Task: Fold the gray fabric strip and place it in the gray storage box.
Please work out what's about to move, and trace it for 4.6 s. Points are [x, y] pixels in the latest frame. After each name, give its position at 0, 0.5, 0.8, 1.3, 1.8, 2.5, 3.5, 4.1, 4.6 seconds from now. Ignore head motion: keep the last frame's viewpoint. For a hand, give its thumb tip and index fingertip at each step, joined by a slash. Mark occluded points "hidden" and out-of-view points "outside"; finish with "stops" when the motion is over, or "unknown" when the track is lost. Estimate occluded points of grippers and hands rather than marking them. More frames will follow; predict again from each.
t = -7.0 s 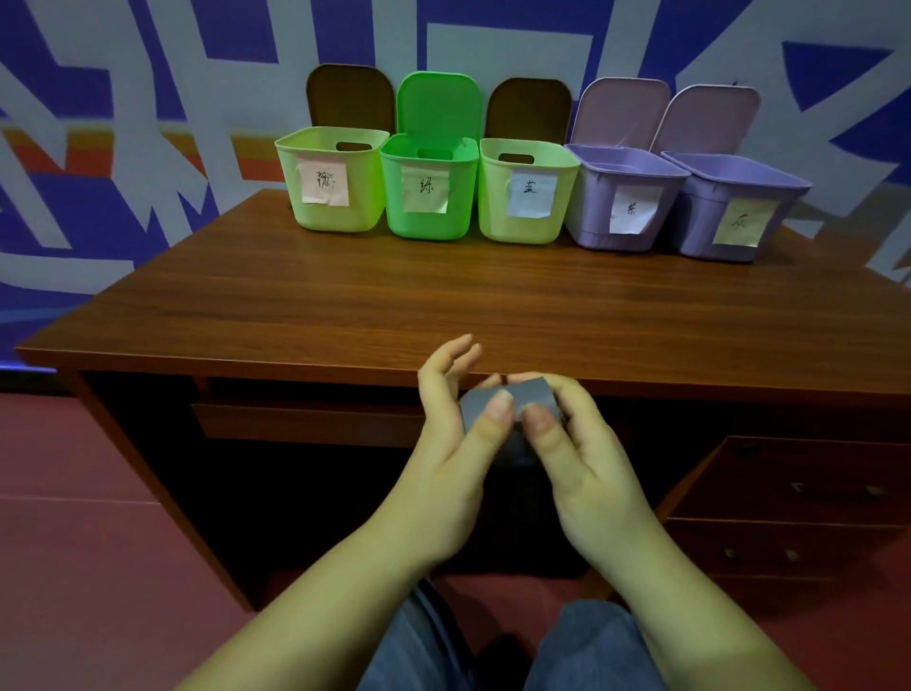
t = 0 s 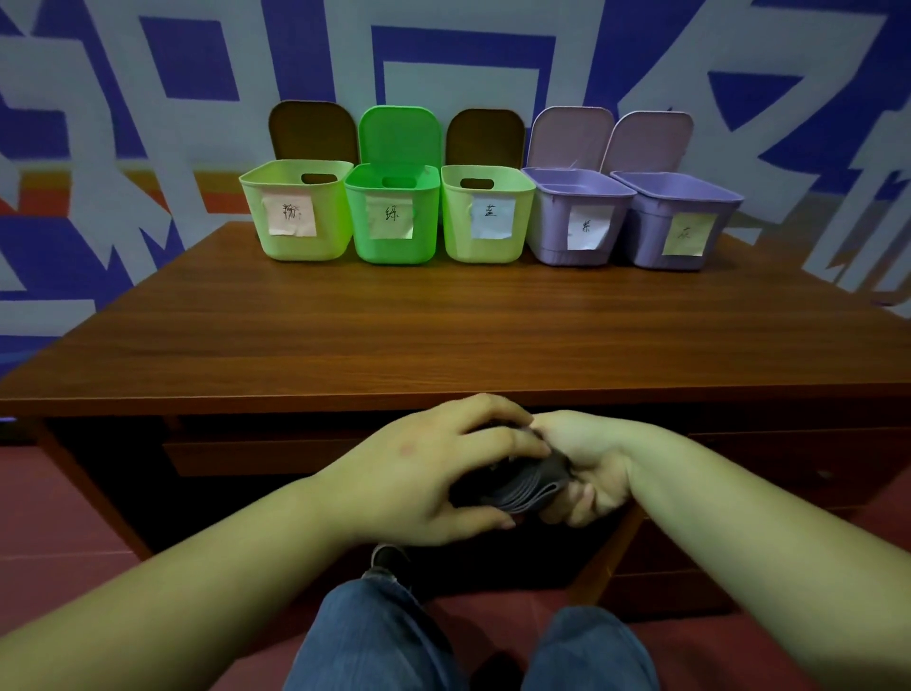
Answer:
gray fabric strip: hidden hidden [622, 365] [553, 241] [532, 104] outside outside outside outside

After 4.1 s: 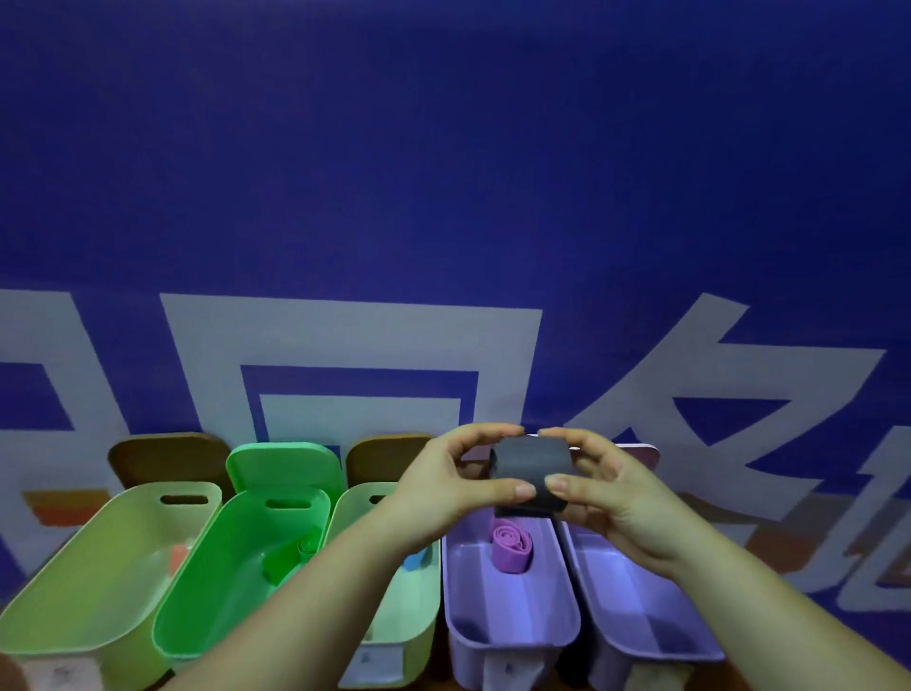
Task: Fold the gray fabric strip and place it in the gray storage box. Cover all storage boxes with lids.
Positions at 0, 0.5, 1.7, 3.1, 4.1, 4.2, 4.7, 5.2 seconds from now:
gray fabric strip: [531, 472] [602, 471] [629, 539] [631, 551] stops
pale purple lid: [638, 456] [638, 456] [638, 456] [638, 456] [638, 456] [638, 456] [610, 468] [633, 459]
left hand: [537, 497]/[530, 432] [619, 483]/[593, 434] [648, 561]/[622, 528] [637, 565]/[616, 543] [593, 451]/[561, 434] [590, 446]/[558, 434] [583, 441]/[565, 450] [606, 428]/[587, 436]
right hand: [541, 496]/[532, 440] [621, 482]/[594, 443] [656, 548]/[643, 504] [654, 556]/[643, 506] [658, 473]/[668, 421] [651, 462]/[662, 422] [640, 443]/[643, 455] [668, 430]/[675, 438]

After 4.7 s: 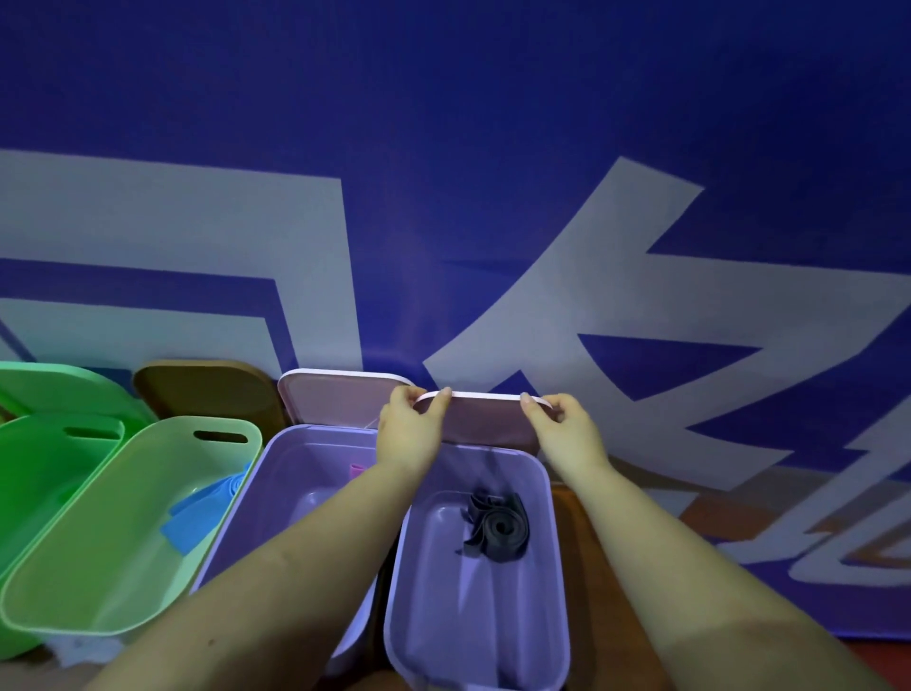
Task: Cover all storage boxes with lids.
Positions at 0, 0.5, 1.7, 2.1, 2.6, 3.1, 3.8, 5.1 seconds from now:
pale purple lid: [484, 422] [497, 418] [489, 545] [488, 556] [484, 554] [491, 551] [486, 555] [481, 549]
left hand: [444, 385]/[427, 395] [454, 374]/[436, 382] [437, 654]/[415, 540] [430, 677]/[410, 582] [426, 671]/[411, 578] [442, 604]/[423, 540] [481, 513]/[430, 455] [465, 540]/[434, 457]
right hand: [525, 394]/[532, 408] [546, 382]/[560, 393] [525, 649]/[554, 569] [519, 681]/[551, 595] [518, 678]/[549, 600] [539, 620]/[567, 551] [491, 511]/[518, 462] [481, 528]/[500, 468]

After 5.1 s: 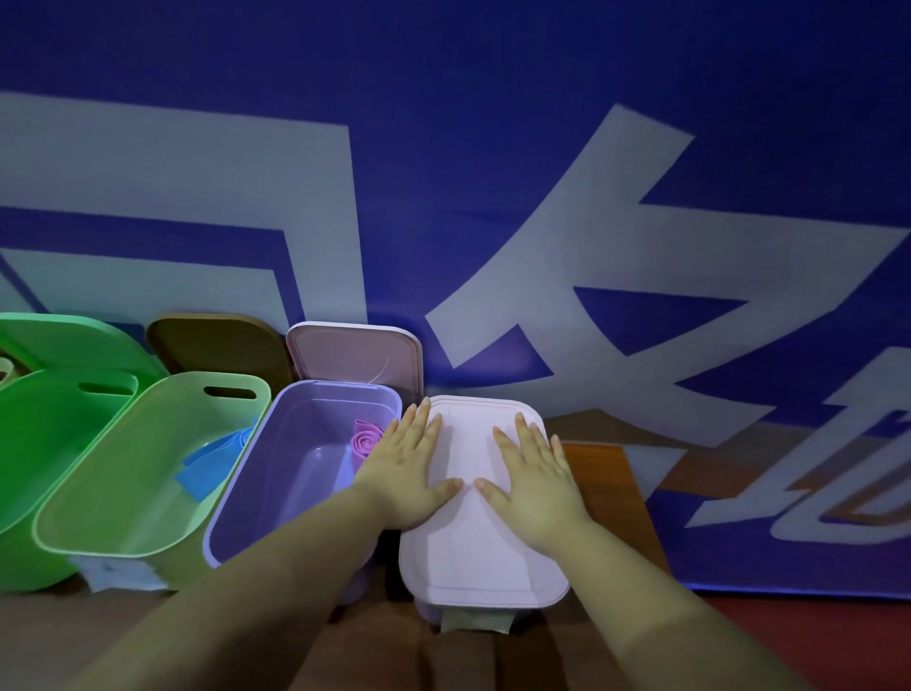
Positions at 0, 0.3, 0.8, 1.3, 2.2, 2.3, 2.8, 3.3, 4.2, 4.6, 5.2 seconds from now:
pale purple lid: [356, 356] [356, 356] [356, 356] [356, 356] [359, 353] [365, 356] [364, 354] [320, 337] [319, 470] [319, 471] [310, 474]
left hand: [465, 475]/[435, 406] [454, 554]/[433, 462] [469, 555]/[436, 470] [464, 524]/[444, 449] [304, 321]/[295, 303] [311, 320]/[304, 306] [300, 313]/[298, 316] [239, 281]/[244, 294] [220, 541]/[244, 472] [224, 540]/[238, 483] [239, 487]/[240, 435]
right hand: [480, 467]/[498, 416] [499, 512]/[528, 460] [494, 548]/[539, 486] [491, 534]/[526, 468] [359, 334]/[410, 315] [367, 331]/[413, 318] [382, 322]/[408, 326] [341, 291]/[378, 295] [289, 563]/[358, 492] [294, 557]/[351, 498] [304, 503]/[352, 450]

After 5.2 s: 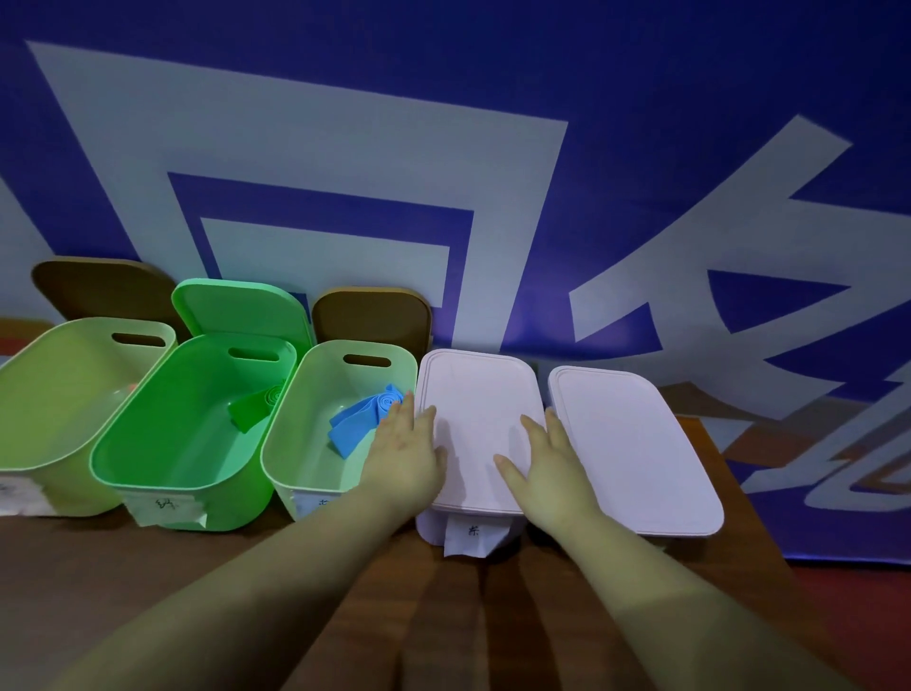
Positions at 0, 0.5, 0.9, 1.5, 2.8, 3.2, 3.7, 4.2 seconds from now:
left hand: [442, 435]/[427, 392] [470, 446]/[440, 395] [475, 440]/[449, 391] [475, 430]/[454, 390] [360, 387]/[338, 344] [325, 327]/[313, 293] [339, 298]/[327, 280] [345, 296]/[330, 278]
right hand: [496, 450]/[522, 407] [488, 453]/[516, 403] [494, 445]/[518, 397] [484, 439]/[522, 394] [393, 397]/[414, 341] [349, 347]/[386, 298] [374, 311]/[410, 283] [400, 297]/[425, 296]

